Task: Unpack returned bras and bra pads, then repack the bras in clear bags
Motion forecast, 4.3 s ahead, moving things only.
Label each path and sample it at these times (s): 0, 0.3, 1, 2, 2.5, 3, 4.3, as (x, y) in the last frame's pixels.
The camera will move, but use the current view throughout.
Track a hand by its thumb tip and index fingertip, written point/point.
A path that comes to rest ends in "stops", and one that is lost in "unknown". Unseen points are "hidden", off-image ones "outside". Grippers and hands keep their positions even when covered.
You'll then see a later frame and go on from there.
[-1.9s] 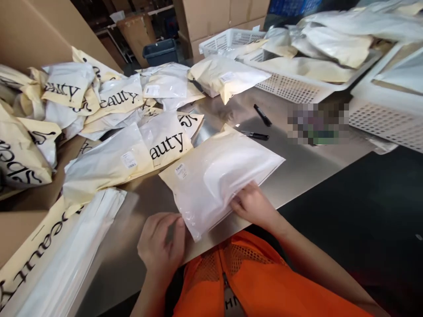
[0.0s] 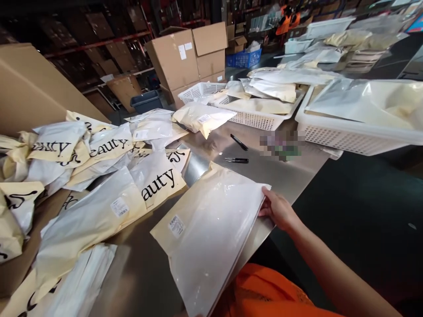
white and cream plastic bag with label: (211, 233) (210, 230) (216, 231) (212, 205) outside hidden hidden
white and cream 'beauty' plastic bag: (157, 179) (157, 179) (157, 179) (157, 179) (157, 179) (157, 179) (212, 209)
right hand: (259, 188)/(257, 195) (238, 212)/(233, 216) (236, 219)/(230, 215) (227, 191)/(214, 198) outside (191, 154)/(192, 145) (273, 196)/(268, 189)

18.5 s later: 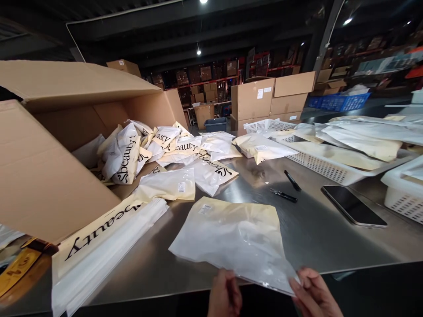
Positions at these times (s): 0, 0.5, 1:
white and cream 'beauty' plastic bag: (235, 240) (262, 247) (250, 242)

